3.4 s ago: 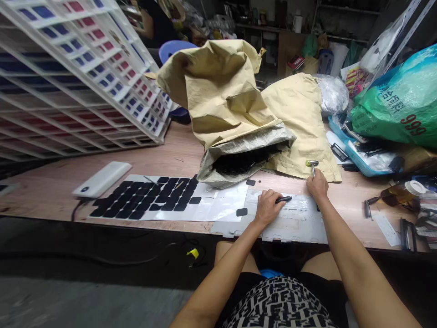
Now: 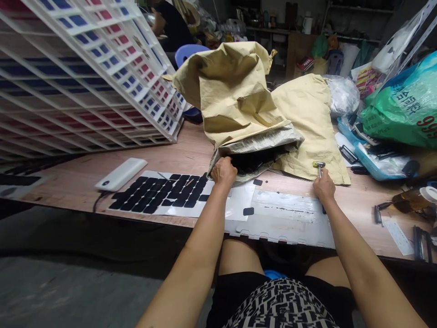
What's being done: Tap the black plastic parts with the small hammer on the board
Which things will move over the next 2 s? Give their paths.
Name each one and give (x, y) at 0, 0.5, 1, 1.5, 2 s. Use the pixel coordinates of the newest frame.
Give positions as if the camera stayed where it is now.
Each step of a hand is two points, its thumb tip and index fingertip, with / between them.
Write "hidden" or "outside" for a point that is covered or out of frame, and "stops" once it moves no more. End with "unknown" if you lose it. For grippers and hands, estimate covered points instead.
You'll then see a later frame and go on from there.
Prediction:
small hammer with yellow tip: (320, 172) (320, 172) (319, 173) (308, 197) (306, 205)
black plastic part: hidden (277, 187) (293, 202) stops
left hand: (231, 165)/(233, 159) (278, 188)/(278, 186) (293, 208)/(292, 200) stops
right hand: (320, 178)/(320, 170) (320, 178)/(320, 170) (320, 179)/(320, 171) (309, 206)/(306, 194) (306, 215)/(304, 203)

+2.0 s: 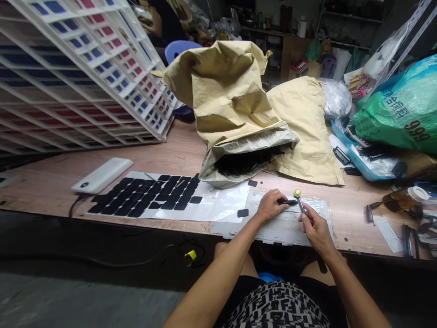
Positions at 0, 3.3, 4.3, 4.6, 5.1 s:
small hammer with yellow tip: (301, 206) (319, 173) (319, 173) (319, 175) (299, 203)
black plastic part: hidden hidden (272, 192) (284, 200) (283, 199)
left hand: (288, 206)/(288, 201) outside/(284, 327) (270, 195)/(271, 190) (284, 202)/(284, 198) (283, 202)/(283, 197)
right hand: (301, 216)/(299, 204) (319, 180)/(319, 172) (319, 181)/(319, 173) (318, 180)/(319, 173) (300, 210)/(298, 200)

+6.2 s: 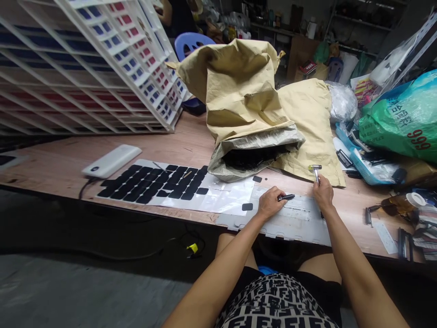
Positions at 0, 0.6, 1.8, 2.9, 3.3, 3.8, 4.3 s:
small hammer with yellow tip: (318, 176) (318, 175) (318, 175) (322, 177) (301, 202) (303, 201) (318, 175)
black plastic part: (286, 197) (286, 261) hidden hidden hidden hidden hidden
left hand: (285, 200)/(285, 197) (285, 266)/(285, 260) (238, 164)/(235, 161) (289, 202)/(288, 196) stops
right hand: (317, 182)/(316, 175) (317, 181)/(318, 174) (318, 182)/(318, 175) (320, 182)/(320, 175) (301, 208)/(299, 199) (303, 211)/(301, 199) (318, 182)/(318, 175)

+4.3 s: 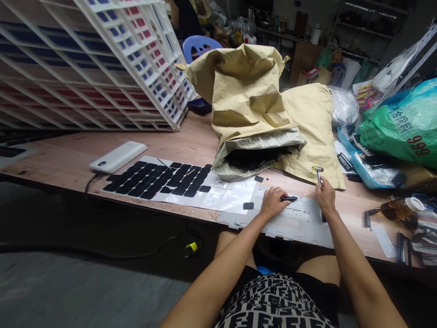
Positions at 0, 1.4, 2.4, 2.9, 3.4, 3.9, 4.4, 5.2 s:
small hammer with yellow tip: (319, 178) (319, 177) (319, 177) (320, 182) (298, 206) (311, 194) (319, 178) (315, 177)
left hand: (290, 201)/(288, 198) (280, 214)/(280, 218) (290, 202)/(291, 199) stops
right hand: (319, 184)/(319, 177) (319, 182)/(320, 175) (319, 183)/(319, 176) (320, 188)/(318, 181) (301, 213)/(296, 203) (311, 201)/(308, 194) (319, 183)/(316, 178) (315, 183)/(314, 179)

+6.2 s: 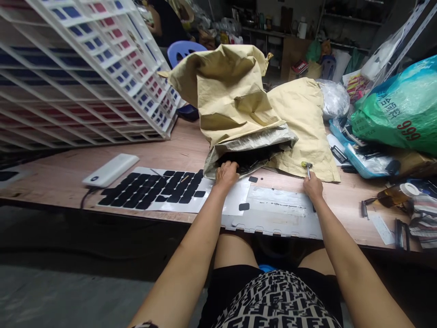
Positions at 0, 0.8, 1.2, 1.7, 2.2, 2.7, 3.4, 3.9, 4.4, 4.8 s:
small hammer with yellow tip: (309, 173) (309, 173) (307, 186) (296, 202) (301, 198) (316, 175) stops
left hand: (236, 173)/(239, 169) (287, 200)/(287, 194) (288, 198)/(288, 194) (288, 198)/(288, 194) (288, 198)/(288, 194) (287, 197)/(287, 194) (282, 250)/(280, 249) (287, 244)/(289, 242) (245, 169)/(240, 169) (275, 191)/(274, 187)
right hand: (308, 178)/(308, 174) (309, 177)/(308, 173) (307, 193)/(302, 190) (298, 209)/(294, 199) (303, 206)/(300, 197) (316, 181)/(315, 176) stops

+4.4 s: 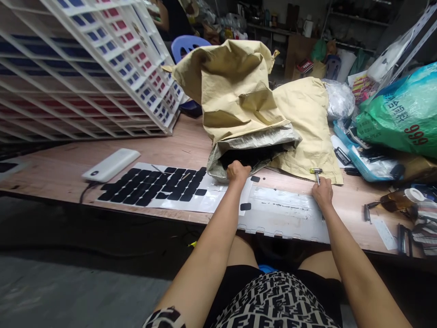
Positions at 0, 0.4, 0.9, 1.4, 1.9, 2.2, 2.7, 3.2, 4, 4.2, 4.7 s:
small hammer with yellow tip: (318, 179) (317, 178) (320, 179) (295, 203) (303, 199) (321, 174) stops
black plastic part: hidden (277, 191) (286, 196) (285, 195) (287, 196) (287, 196) (291, 236) hidden hidden hidden hidden
black plastic part: hidden hidden hidden hidden hidden hidden hidden hidden (257, 167) (269, 179) (288, 197)
left hand: (248, 168)/(243, 168) (277, 192)/(277, 188) (288, 199)/(286, 195) (288, 198)/(287, 195) (288, 198)/(287, 195) (287, 199)/(287, 196) (290, 240)/(290, 236) (287, 252)/(285, 251) (258, 167)/(254, 170) (268, 181)/(265, 181) (289, 200)/(287, 195)
right hand: (318, 184)/(318, 179) (318, 184)/(318, 179) (318, 185)/(317, 181) (297, 210)/(293, 199) (305, 204)/(302, 194) (320, 180)/(320, 172) (319, 180)/(320, 171) stops

